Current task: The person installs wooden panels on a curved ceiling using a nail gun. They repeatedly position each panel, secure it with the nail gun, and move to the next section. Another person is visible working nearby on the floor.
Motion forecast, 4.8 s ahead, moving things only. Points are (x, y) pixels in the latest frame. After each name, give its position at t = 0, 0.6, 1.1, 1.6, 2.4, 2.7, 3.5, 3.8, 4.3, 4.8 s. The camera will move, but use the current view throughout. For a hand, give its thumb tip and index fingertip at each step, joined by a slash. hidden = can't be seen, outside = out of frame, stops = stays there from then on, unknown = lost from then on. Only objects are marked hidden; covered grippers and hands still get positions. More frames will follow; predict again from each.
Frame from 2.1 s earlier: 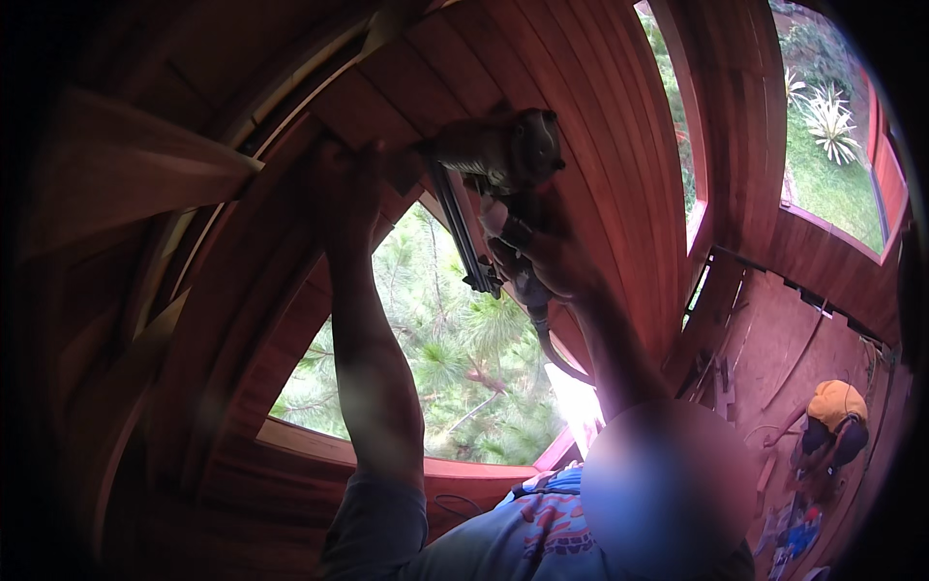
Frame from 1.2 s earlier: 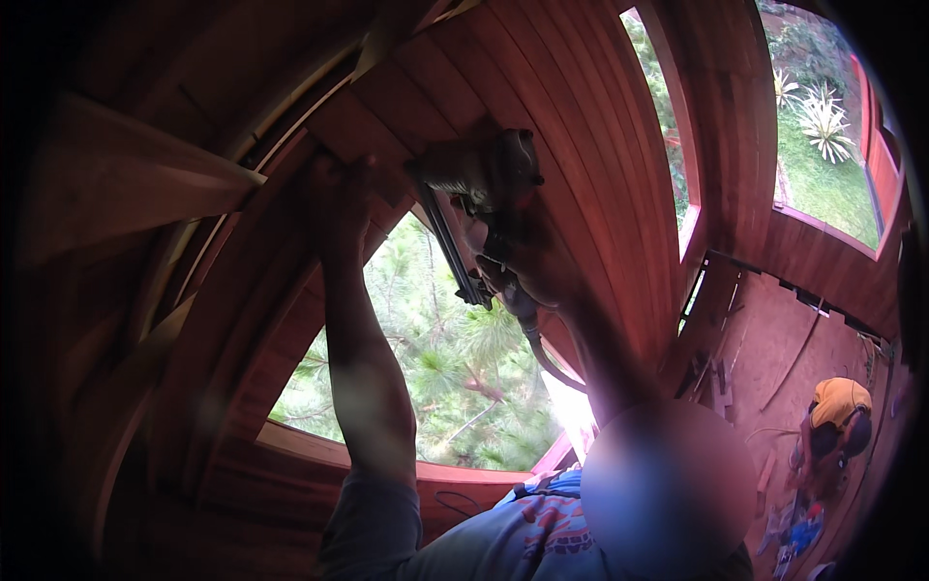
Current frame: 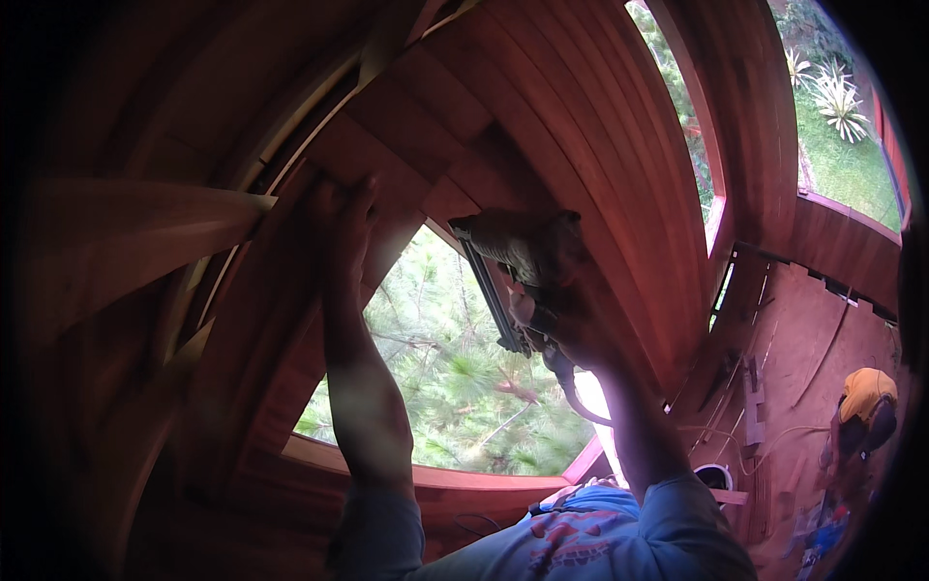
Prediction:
pneumatic nail gun: (525, 259) (556, 288) (564, 291) (571, 289) (469, 271) (455, 284) (465, 266) (478, 281) (514, 267) (529, 262)
left hand: (375, 180)/(357, 170) (358, 179)/(353, 187) (352, 188)/(337, 188) (348, 185)/(339, 182) (357, 177)/(355, 182) (360, 176)/(355, 182) (358, 181)/(349, 178) (359, 177)/(355, 190) stops
right hand: (516, 304)/(510, 288) (554, 332)/(546, 324) (560, 331)/(553, 312) (565, 328)/(557, 306) (463, 322)/(466, 323) (453, 331)/(447, 318) (461, 319)/(453, 310) (474, 329)/(477, 326) (510, 325)/(508, 313) (523, 317)/(519, 305)

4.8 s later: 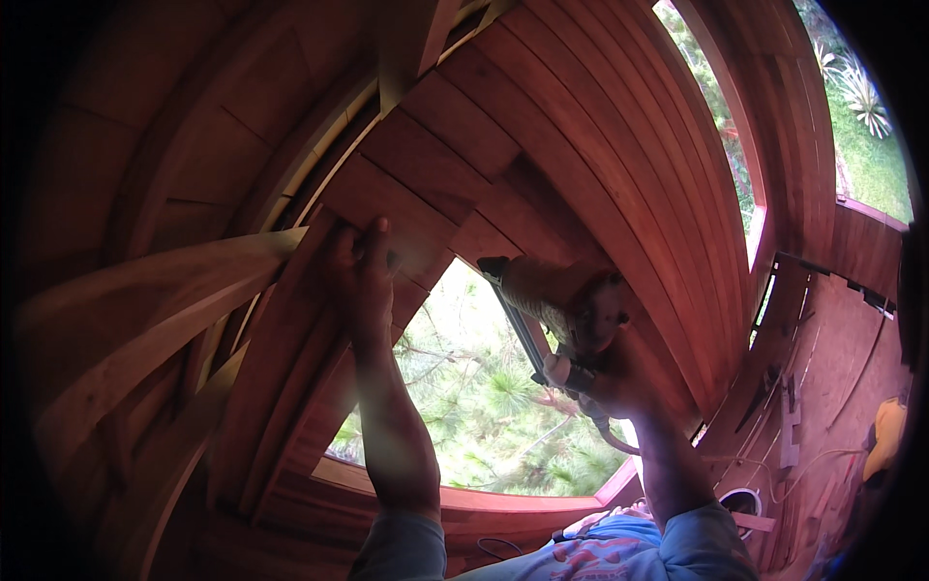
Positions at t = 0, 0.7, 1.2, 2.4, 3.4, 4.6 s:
pneumatic nail gun: (559, 308) (448, 167) (421, 156) (418, 174) (396, 176) (487, 256)
left hand: (381, 218)/(382, 226) (401, 222)/(389, 214) (406, 216)/(391, 214) (400, 213)/(394, 205) (402, 220)/(397, 210) (376, 206)/(381, 205)
right hand: (549, 369)/(548, 351) (453, 226)/(449, 213) (427, 206)/(433, 196) (440, 252)/(439, 227) (408, 246)/(424, 225) (490, 319)/(489, 273)

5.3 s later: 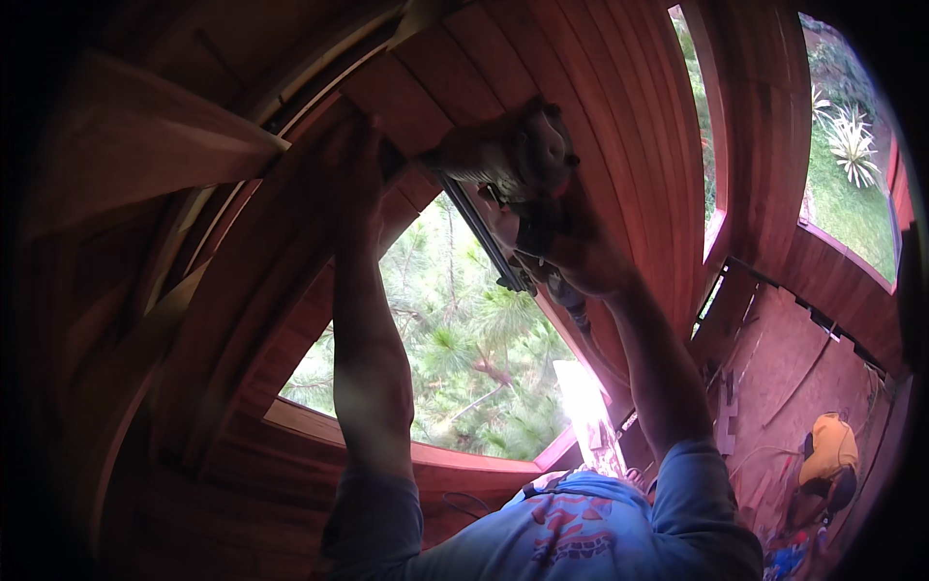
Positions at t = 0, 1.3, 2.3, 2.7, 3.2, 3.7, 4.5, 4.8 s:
pneumatic nail gun: (505, 174) (609, 428) (602, 538) (608, 543) (612, 539) (609, 540) (619, 468) (611, 480)
short reddish wooden panel: (395, 112) (409, 126) stops
short reddish wooden panel: hidden hidden (596, 427) (596, 427) (590, 426) (608, 411) (614, 539) (612, 525)
left hand: (373, 115)/(370, 113) (452, 193)/(429, 163) (574, 462)/(568, 459) (586, 451)/(579, 450) (589, 446)/(576, 440) (589, 433)/(598, 430) (591, 520)/(597, 516) (590, 507)/(594, 503)
right hand: (507, 234)/(511, 178) (604, 452)/(603, 439) (601, 553)/(624, 541) (598, 554)/(628, 539) (600, 548)/(634, 536) (606, 557)/(638, 538) (614, 486)/(638, 477) (600, 506)/(624, 495)

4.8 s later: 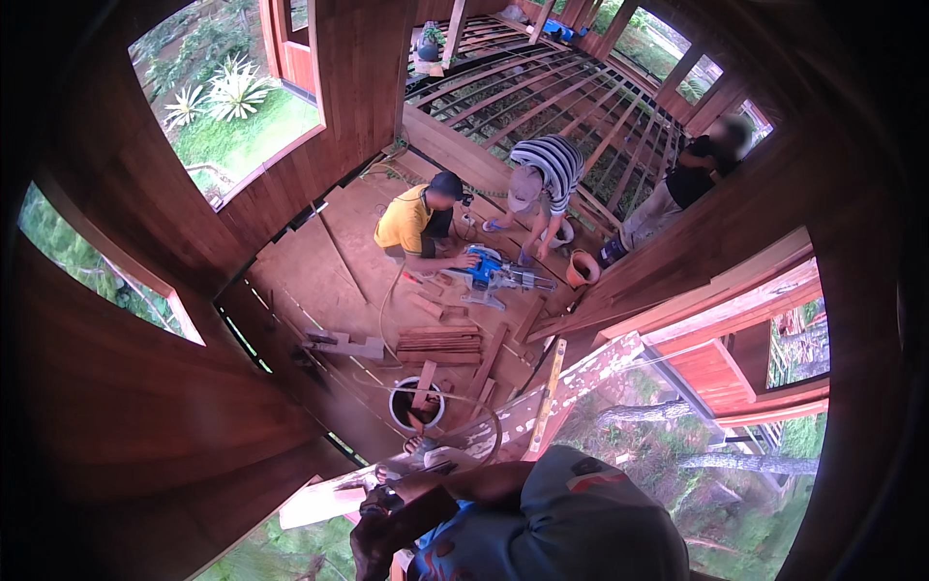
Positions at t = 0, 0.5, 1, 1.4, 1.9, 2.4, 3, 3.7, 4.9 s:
pneumatic nail gun: (380, 503) (386, 476) (385, 475) (389, 470) (392, 465) (390, 466) (392, 463) (385, 465) (385, 472)
short reddish wooden panel: (417, 519) (311, 540) (247, 556) outside outside outside outside hidden hidden
left hand: (403, 534)/(400, 528) (339, 556)/(321, 535) (258, 560)/(238, 545) (296, 579)/(275, 566) outside outside outside unknown
right hand: (410, 512)/(398, 485) (411, 479)/(403, 457) (410, 473)/(415, 462) (413, 468)/(417, 455) (414, 467)/(420, 456) (417, 468)/(418, 455) (416, 464)/(418, 450) (408, 461)/(407, 453) (403, 463)/(403, 457)

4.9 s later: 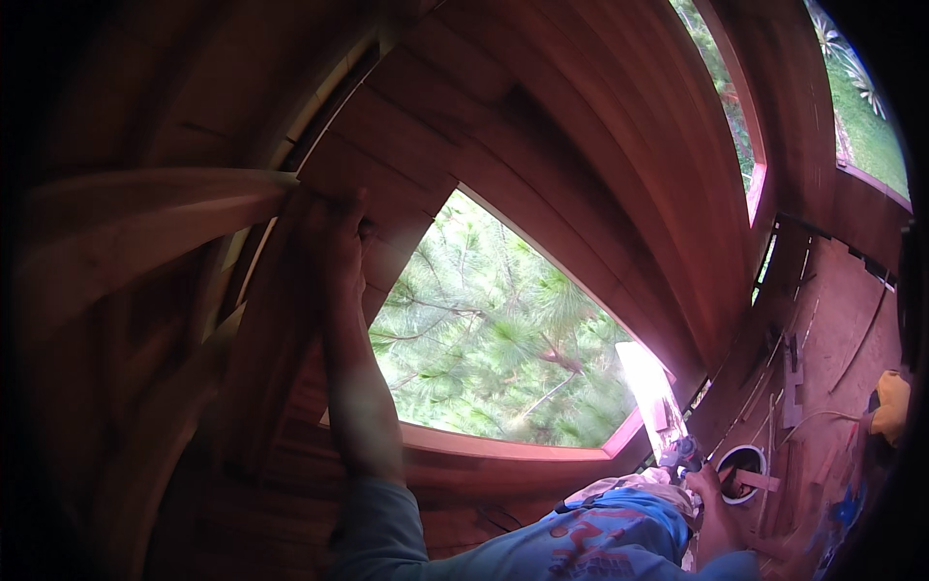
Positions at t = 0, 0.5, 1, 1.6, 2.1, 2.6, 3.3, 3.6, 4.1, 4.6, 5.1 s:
pneumatic nail gun: (685, 456) (684, 453) (686, 453) (684, 453) (678, 431) (665, 413) (669, 427) (660, 421) stops
right hand: (693, 474)/(698, 473) (692, 473)/(697, 472) (694, 472)/(699, 471) (693, 474)/(700, 468) (680, 454)/(684, 453) (666, 439)/(669, 424) (668, 448)/(674, 445) (662, 442)/(668, 434) (659, 442)/(667, 431) (665, 439)/(669, 435) (663, 440)/(670, 438)

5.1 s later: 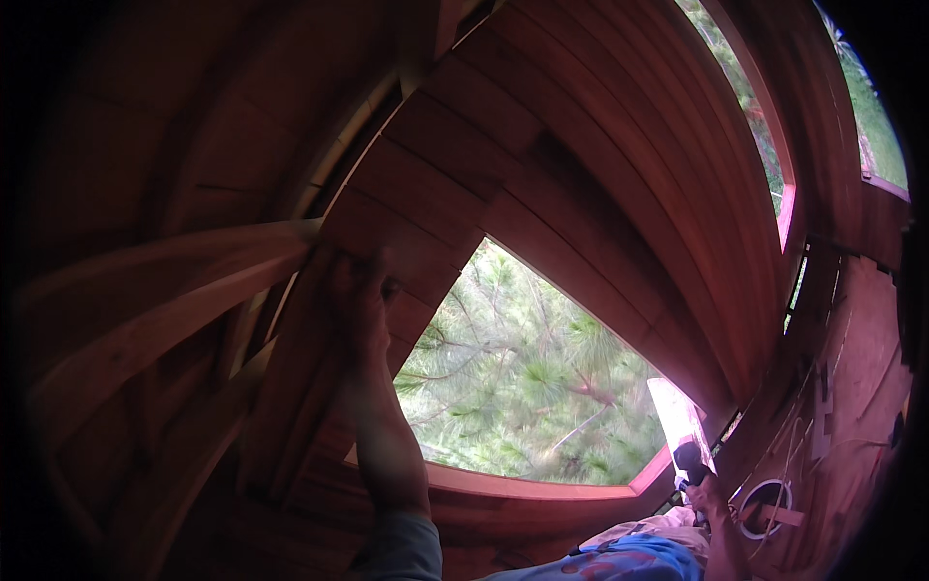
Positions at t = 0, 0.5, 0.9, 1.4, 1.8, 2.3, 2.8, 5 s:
pneumatic nail gun: (690, 463) (690, 464) (671, 435) (568, 312) (495, 290) (485, 281) (490, 279) (469, 307)
short reddish wooden panel: (392, 243) (391, 243) (391, 243) (395, 234) (391, 225) stops
left hand: (388, 249)/(370, 247) (385, 252)/(369, 246) (383, 257)/(369, 251) (396, 246)/(383, 239) (400, 244)/(388, 236) (399, 238)/(388, 232) (398, 236)/(392, 240) (402, 238)/(396, 236)
right hand: (688, 486)/(695, 484) (688, 488)/(695, 477) (661, 461)/(667, 448) (552, 380)/(570, 362) (486, 347)/(502, 333) (482, 338)/(501, 328) (490, 334)/(503, 323) (467, 368)/(486, 354)

